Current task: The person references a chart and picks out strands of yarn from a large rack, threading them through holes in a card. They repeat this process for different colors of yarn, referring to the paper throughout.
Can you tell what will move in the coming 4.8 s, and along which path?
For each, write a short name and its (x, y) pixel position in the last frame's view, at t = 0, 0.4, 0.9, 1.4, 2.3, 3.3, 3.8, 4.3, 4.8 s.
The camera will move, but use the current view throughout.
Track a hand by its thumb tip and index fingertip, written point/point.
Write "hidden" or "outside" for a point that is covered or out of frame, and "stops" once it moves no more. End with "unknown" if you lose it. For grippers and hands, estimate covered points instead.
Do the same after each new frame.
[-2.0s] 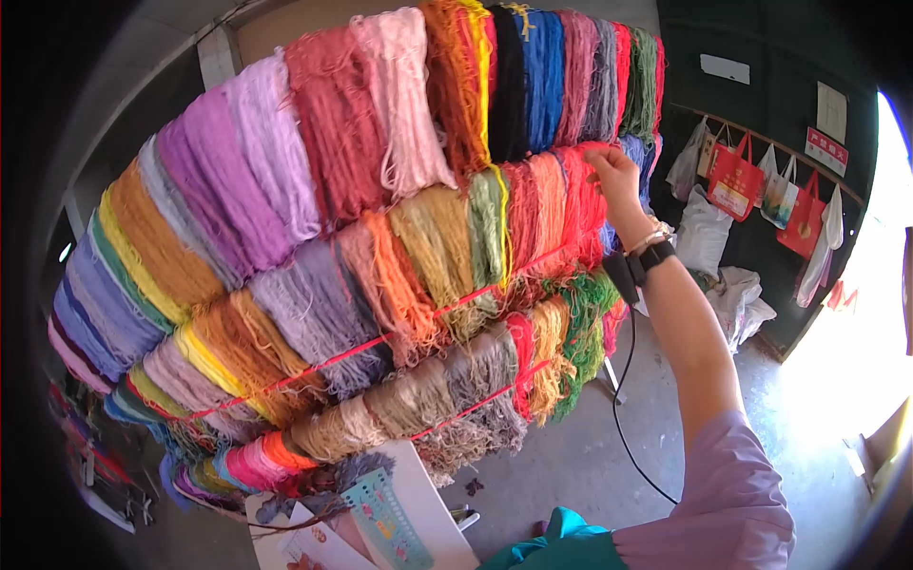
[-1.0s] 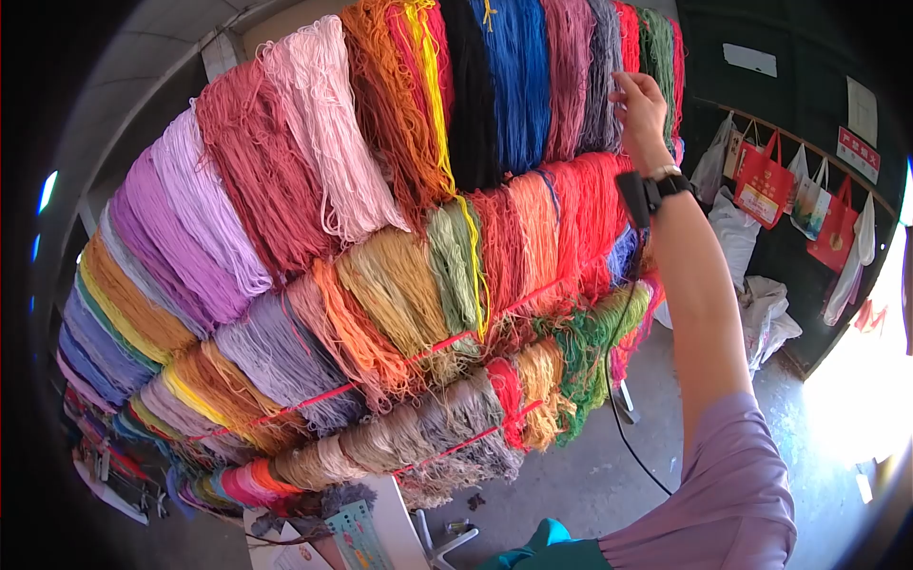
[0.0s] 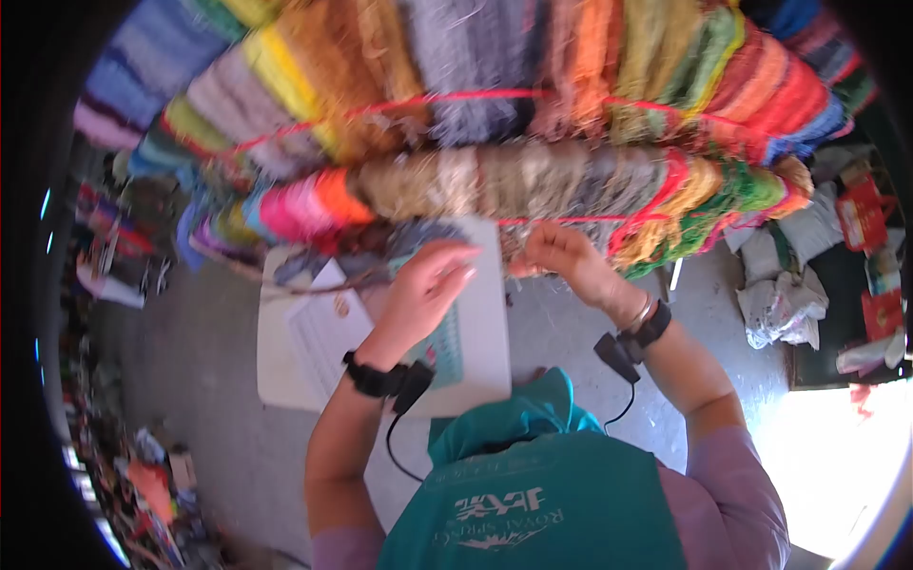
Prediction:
teal card with holes: (444, 342) (444, 342) (444, 342) (449, 320) (446, 327) (437, 330) (440, 332) (436, 333) (446, 303)
gray yarn strand: (625, 169) (444, 290) (426, 301) (427, 283) (425, 290) (432, 283) (315, 292) stops
left hand: (465, 272)/(477, 251) (448, 292)/(445, 277) (439, 299)/(441, 303) (423, 290)/(432, 286) (423, 291)/(429, 297) (434, 280)/(435, 290) (229, 298)/(234, 296) (356, 343)/(355, 325) (360, 315)/(361, 293)
right hand: (530, 246)/(528, 257) (457, 258)/(450, 290) (444, 296)/(446, 288) (445, 274)/(447, 274) (436, 292)/(445, 280) (451, 265)/(452, 272) (462, 268)/(457, 268) (464, 270)/(461, 268) (461, 259)/(465, 249)

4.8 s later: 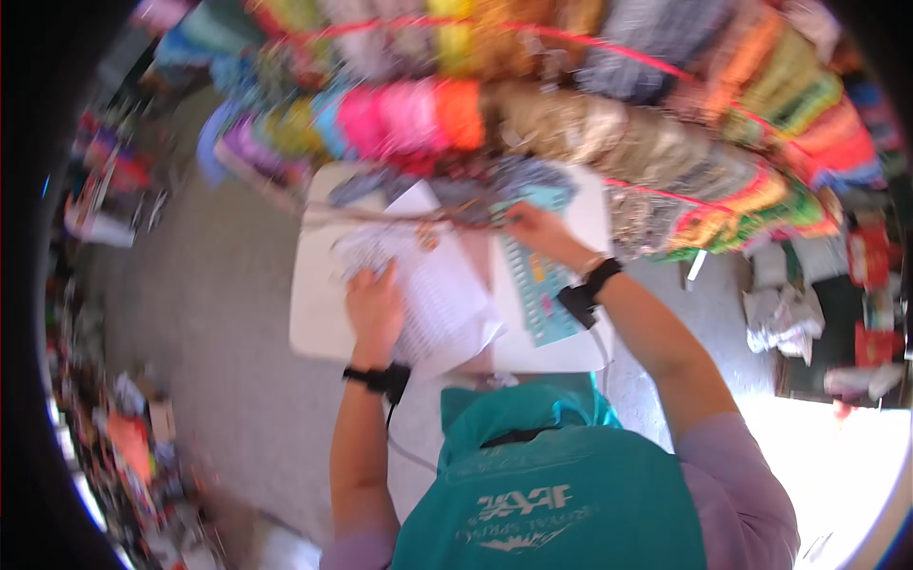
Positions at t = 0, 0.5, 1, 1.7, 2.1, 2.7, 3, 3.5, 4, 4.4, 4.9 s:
rust-orange yarn strand: hidden hidden hidden hidden hidden (676, 19) (676, 18) (688, 26) (701, 48) (699, 39) (702, 40)
left hand: (392, 288)/(394, 262) (340, 284)/(334, 264) (373, 279)/(369, 266) (453, 296)/(446, 270) (456, 298)/(449, 273) (460, 301)/(453, 277) stops
right hand: (509, 229)/(511, 220) (663, 133)/(656, 131) (766, 88)/(770, 82) (754, 83)/(769, 76) (679, 36)/(678, 34) (678, 31)/(675, 29) (676, 26)/(674, 26) (687, 35)/(688, 32) (712, 56)/(714, 56) (703, 48)/(702, 44) (703, 46)/(705, 45)

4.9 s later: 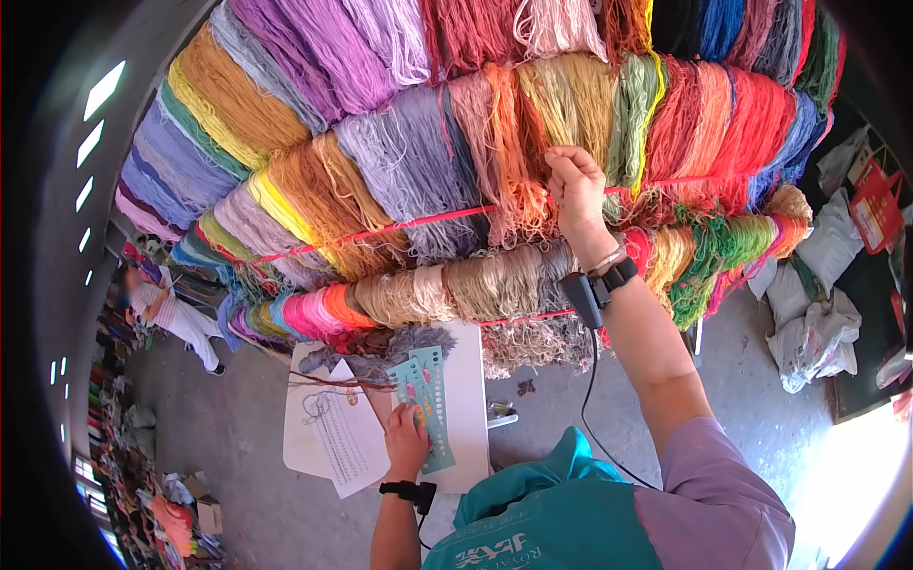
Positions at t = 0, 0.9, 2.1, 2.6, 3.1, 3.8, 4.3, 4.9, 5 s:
teal card with holes: (422, 418) (422, 418) (422, 418) (422, 418) (445, 427) (444, 429) (432, 431) (447, 430) (449, 432)
rust-orange yarn strand: (546, 150) (578, 265) (471, 411) (459, 396) (475, 391) (469, 401) (475, 391) (355, 399) (365, 382)
left hand: (421, 425)/(413, 406) (424, 429)/(416, 409) (427, 422)/(424, 412) (414, 405)/(423, 408) (431, 405)/(435, 399) (420, 407)/(424, 411) (441, 402)/(440, 407) (256, 382)/(258, 387) (253, 376)/(259, 374)
right hand: (550, 156)/(552, 153) (592, 350)/(595, 352) (432, 413)/(428, 422) (432, 406)/(434, 404) (448, 397)/(449, 398) (434, 405)/(444, 393) (428, 396)/(431, 389) (447, 400)/(440, 383) (448, 402)/(442, 384)

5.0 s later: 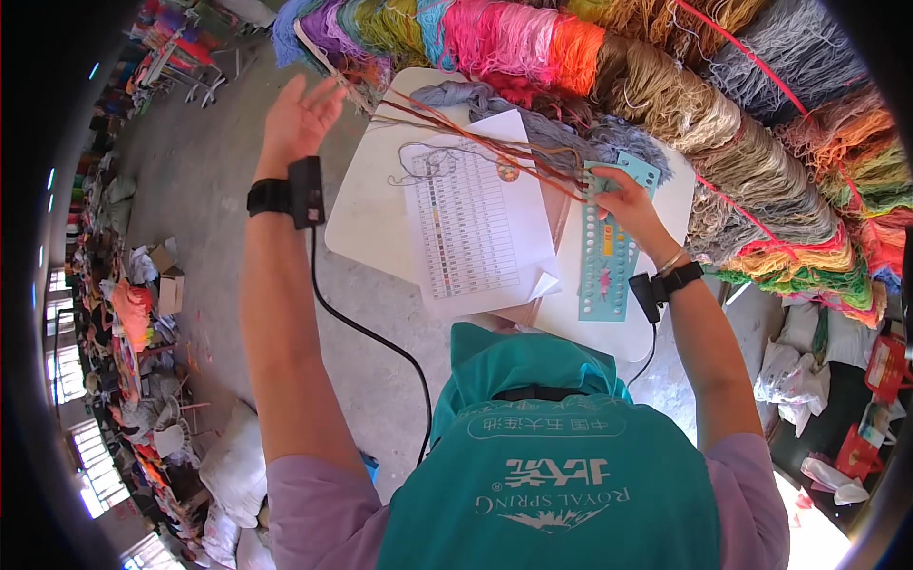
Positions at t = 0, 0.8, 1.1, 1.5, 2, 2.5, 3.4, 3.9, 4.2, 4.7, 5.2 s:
teal card with holes: (608, 241) (614, 231) (620, 218) stops
blue-gray yarn strand: hidden hidden hidden hidden (790, 33) (797, 44) (805, 48) (807, 60) (694, 231) (707, 250) (660, 219)
left hand: (308, 77)/(318, 77) (475, 204)/(485, 180) (473, 188)/(482, 163) (464, 187)/(470, 159) (455, 192)/(460, 164) (455, 189)/(460, 159) (451, 193)/(456, 162) (450, 196)/(455, 165) (453, 193)/(457, 162) (608, 166)/(623, 156) (654, 204)/(652, 217)
right hand: (598, 200)/(593, 174) (609, 185)/(605, 164) (629, 155)/(627, 143) (779, 63)/(775, 60) (805, 35)/(807, 35) (820, 49)/(819, 48) (825, 54)/(832, 61) (832, 77)/(826, 64) (691, 277)/(688, 276) (724, 248)/(716, 249) (690, 217)/(701, 167)

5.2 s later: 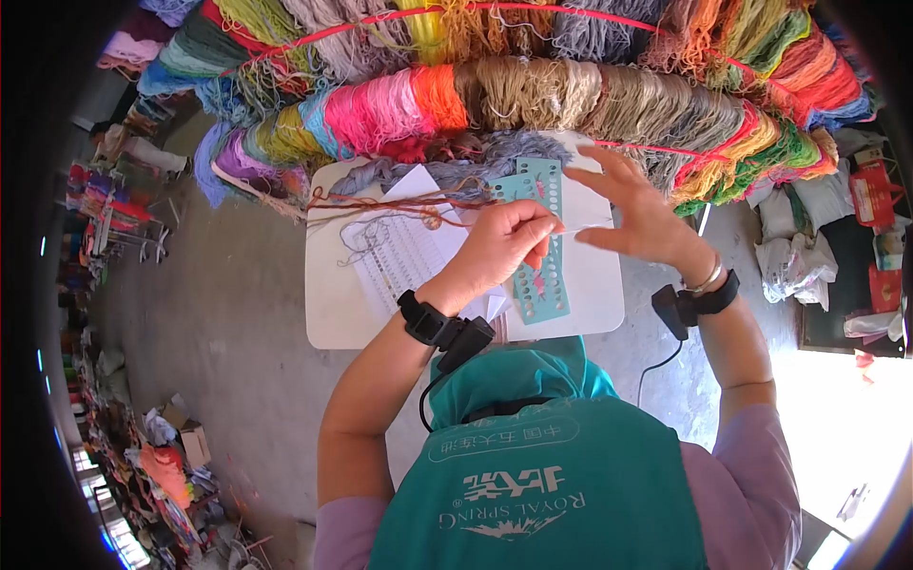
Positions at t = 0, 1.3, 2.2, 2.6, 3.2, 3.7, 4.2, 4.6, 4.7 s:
teal card with holes: (532, 254) (544, 266) (537, 273) (541, 273) (549, 269) (546, 271) (543, 268) (532, 248) (532, 248)
blue-gray yarn strand: (569, 231) (526, 235) (520, 245) (528, 243) (408, 237) (404, 219) stops
left hand: (552, 224)/(558, 235) (520, 250)/(518, 244) (511, 247)/(518, 257) (534, 242)/(530, 251) (279, 238)/(282, 248) (396, 295)/(399, 278) (405, 291)/(403, 269) stops
right hand: (592, 216)/(579, 167) (531, 233)/(531, 233) (514, 246)/(523, 234) (524, 235)/(522, 227) (538, 234)/(538, 221) (534, 238)/(536, 223) (542, 264)/(563, 219) stops

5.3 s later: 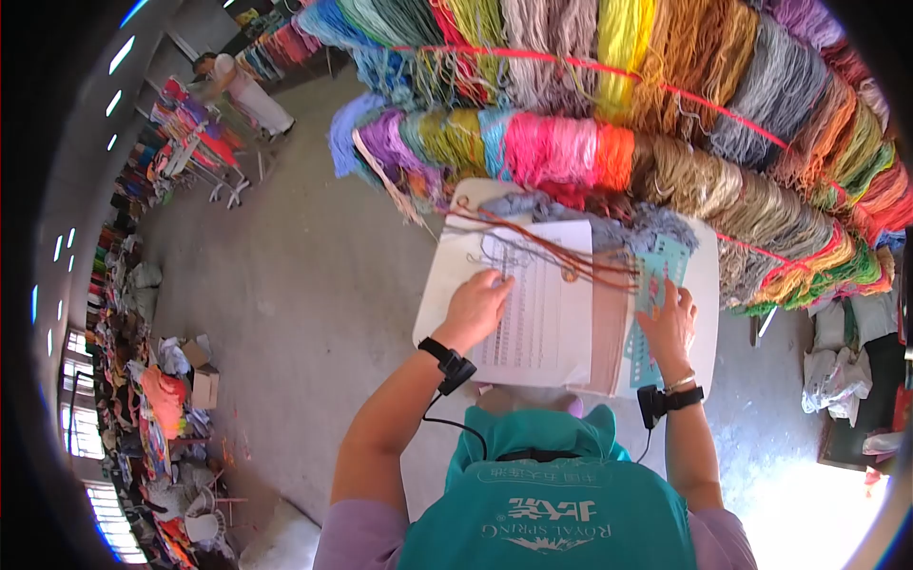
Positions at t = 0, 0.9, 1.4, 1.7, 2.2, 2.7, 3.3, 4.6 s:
teal card with holes: (652, 316) (652, 316) (652, 316) (652, 316) (652, 316) (652, 316) (652, 316) (587, 309)
red yarn strand: hidden (458, 40) (456, 57) (480, 124) (537, 201) (675, 302) (678, 309) (651, 334)
left hand: (501, 301)/(512, 281) (464, 40)/(456, 38) (444, 48)/(444, 45) (478, 132)/(482, 130) (458, 143)/(474, 158) (628, 281)/(628, 288) (636, 271)/(637, 275) (567, 242)/(564, 232)
right hand: (643, 318)/(669, 282) (641, 336)/(666, 317) (646, 328)/(668, 306) (589, 219)/(593, 181) (615, 289)/(607, 312) (722, 312)/(742, 273) (658, 292)/(655, 290) (591, 294)/(589, 293)

